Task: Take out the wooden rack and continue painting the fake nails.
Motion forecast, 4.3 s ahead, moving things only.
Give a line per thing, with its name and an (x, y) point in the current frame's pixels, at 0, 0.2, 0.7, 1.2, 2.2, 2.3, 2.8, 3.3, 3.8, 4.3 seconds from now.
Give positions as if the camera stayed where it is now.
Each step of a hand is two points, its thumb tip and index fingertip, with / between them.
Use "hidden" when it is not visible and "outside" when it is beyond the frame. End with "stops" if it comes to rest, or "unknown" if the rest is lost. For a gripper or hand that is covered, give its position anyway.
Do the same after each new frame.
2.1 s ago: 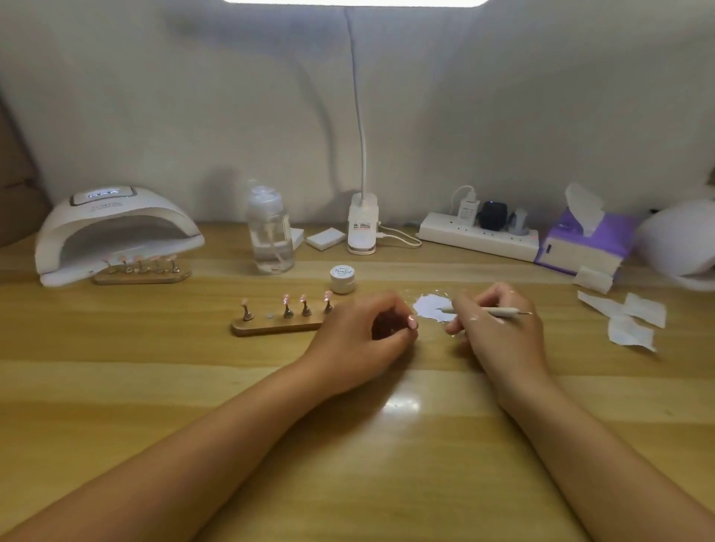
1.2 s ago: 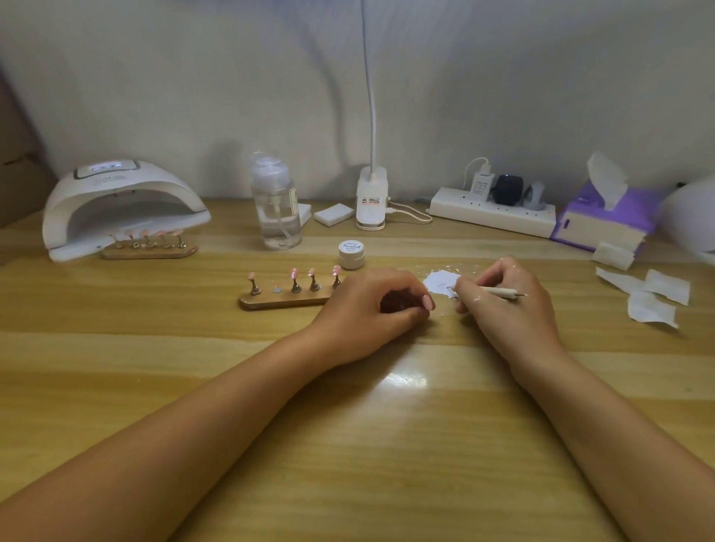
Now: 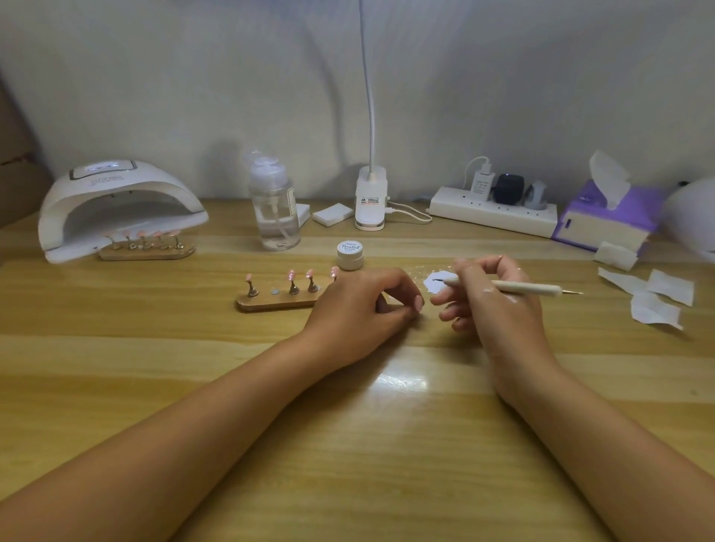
white dotting pen: (505, 287) (498, 291) (496, 293) (495, 293) (503, 293) (498, 294) (483, 290) (483, 293) (492, 289) (500, 286)
right hand: (458, 254)/(463, 271) (442, 254)/(450, 276) (436, 282)/(453, 293) (434, 283)/(450, 296) (442, 270)/(463, 288) (448, 251)/(465, 270) (453, 276)/(467, 288) (457, 284)/(468, 292) (465, 277)/(478, 289) (456, 250)/(461, 268)

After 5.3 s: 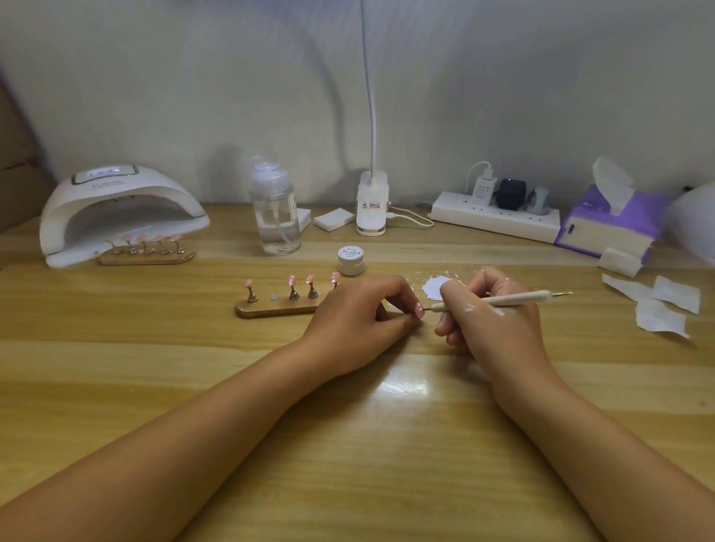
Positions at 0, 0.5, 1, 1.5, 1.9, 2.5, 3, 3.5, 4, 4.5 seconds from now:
white dotting pen: (498, 301) (499, 301) (498, 302) (503, 287) (500, 296) (511, 301) (498, 304) stops
right hand: (442, 290)/(461, 302) (444, 289)/(462, 302) (443, 289)/(459, 304) (480, 261)/(481, 279) (469, 283)/(482, 293) (443, 289)/(462, 300) (433, 304)/(451, 312) (433, 305)/(450, 311) (433, 301)/(447, 308) (432, 298)/(447, 308)

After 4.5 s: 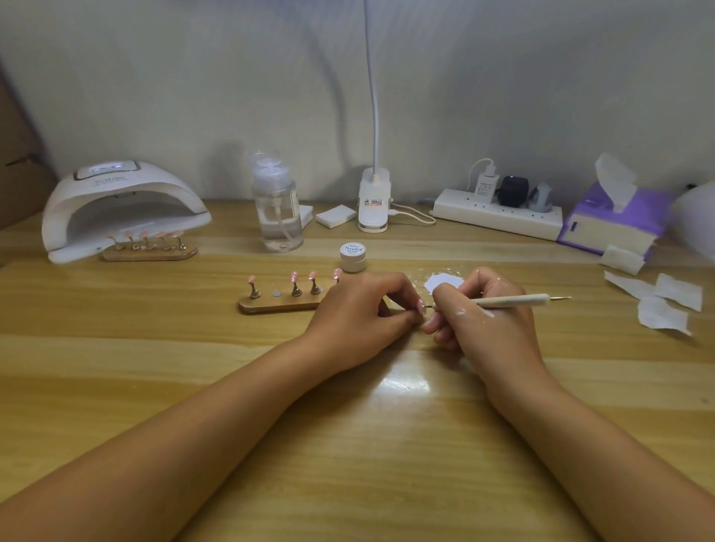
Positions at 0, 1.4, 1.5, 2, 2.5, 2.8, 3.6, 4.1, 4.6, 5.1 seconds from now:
white dotting pen: (498, 302) (505, 300) (504, 301) (507, 301) (515, 292) (514, 293) (489, 301) (518, 290) (514, 294) (514, 295)
pink fake nail on metal stand: (421, 310) (422, 310) (422, 311) (423, 311) (423, 311) (421, 308) (406, 285) (263, 202) (270, 276) (276, 288)
left hand: (417, 315)/(421, 314) (419, 316)/(424, 314) (419, 316)/(422, 314) (418, 316)/(423, 314) (415, 315)/(422, 311) (412, 311)/(420, 308) (407, 288)/(409, 288) (267, 207)/(267, 200) (274, 284)/(274, 277) (280, 294)/(278, 285)
right hand: (435, 294)/(450, 305) (442, 296)/(457, 304) (440, 299)/(458, 306) (440, 290)/(461, 304) (471, 259)/(481, 275) (475, 273)/(490, 280) (457, 270)/(471, 279) (482, 263)/(492, 270) (473, 267)/(483, 276) (470, 267)/(481, 277)

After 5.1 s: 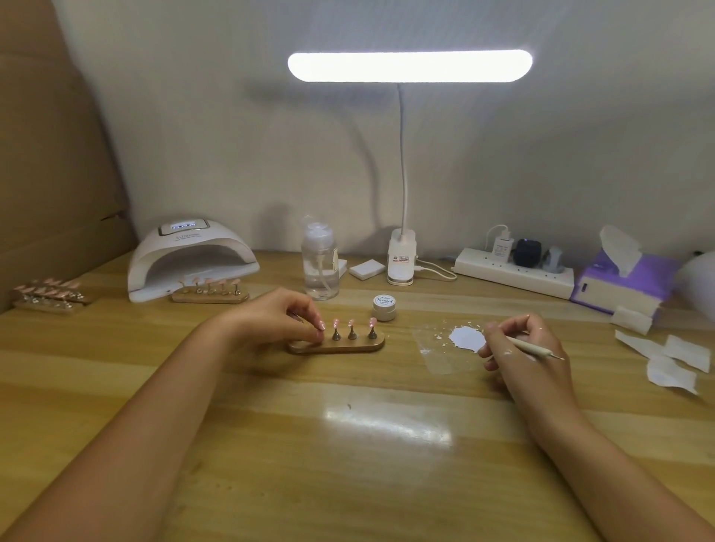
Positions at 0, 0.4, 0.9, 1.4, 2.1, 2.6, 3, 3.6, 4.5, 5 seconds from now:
white dotting pen: (527, 348) (527, 345) (550, 340) (542, 342) (521, 345) (539, 337) (533, 347) (518, 348) (538, 343) (517, 349)
pink fake nail on metal stand: hidden hidden (301, 331) (443, 330) (460, 367) (460, 360) (456, 356) stops
left hand: (323, 337)/(321, 330) (315, 343)/(317, 329) (302, 343)/(301, 334) (442, 342)/(441, 333) (457, 366)/(462, 368) (451, 360)/(461, 359) (452, 359)/(460, 358) (449, 362)/(457, 359) stops
right hand: (488, 321)/(498, 330) (491, 321)/(500, 325) (516, 325)/(521, 335) (511, 335)/(517, 349) (494, 332)/(505, 345) (501, 301)/(507, 318) (486, 330)/(499, 342) (472, 334)/(485, 348) (500, 311)/(513, 326) (488, 338)/(499, 349)

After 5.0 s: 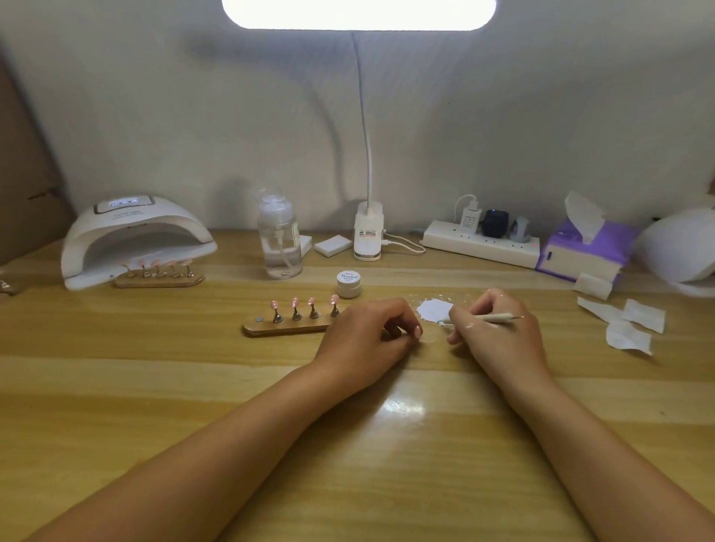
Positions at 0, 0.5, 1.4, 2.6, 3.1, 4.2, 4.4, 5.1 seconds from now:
right hand: (454, 310)/(465, 320) (434, 296)/(451, 304) (432, 315)/(451, 324) (454, 303)/(464, 313) (449, 303)/(460, 316) (438, 311)/(453, 326) (438, 310)/(457, 326) (436, 307)/(452, 322)

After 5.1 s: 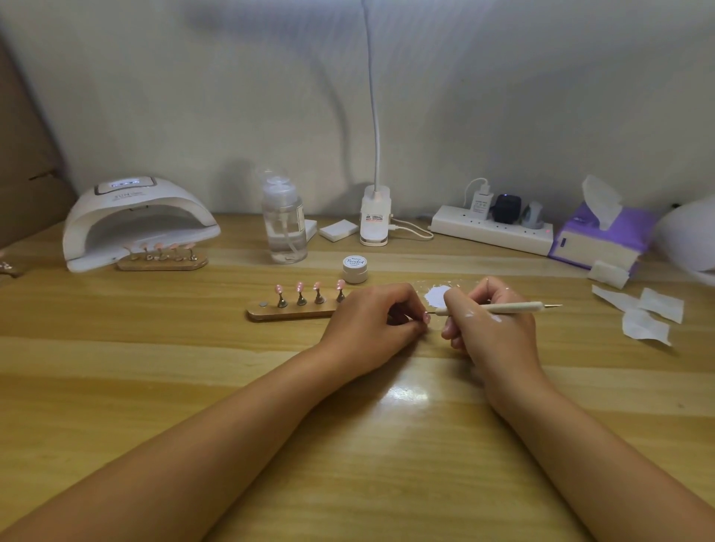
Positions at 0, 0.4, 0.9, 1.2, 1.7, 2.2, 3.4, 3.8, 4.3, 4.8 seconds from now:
white dotting pen: (496, 308) (518, 303) (505, 304) (503, 307) (498, 310) (497, 311) (498, 309) (528, 308) (505, 319) (451, 312)
pink fake nail on metal stand: (426, 321) (425, 321) (425, 320) (425, 321) (426, 320) (426, 321) (425, 320) (427, 320) (363, 228) (259, 283)
left hand: (421, 324)/(425, 321) (421, 323)/(425, 321) (422, 323)/(426, 321) (422, 324)/(424, 321) (422, 324)/(425, 321) (421, 323)/(425, 322) (422, 322)/(426, 322) (424, 323)/(429, 321) (367, 227)/(366, 221) (263, 290)/(260, 284)
right hand: (446, 294)/(462, 308) (471, 270)/(487, 289) (470, 295)/(482, 307) (453, 298)/(475, 316) (450, 302)/(466, 320) (449, 301)/(467, 317) (448, 294)/(466, 312) (485, 265)/(492, 287) (460, 274)/(473, 290) (433, 299)/(440, 298)

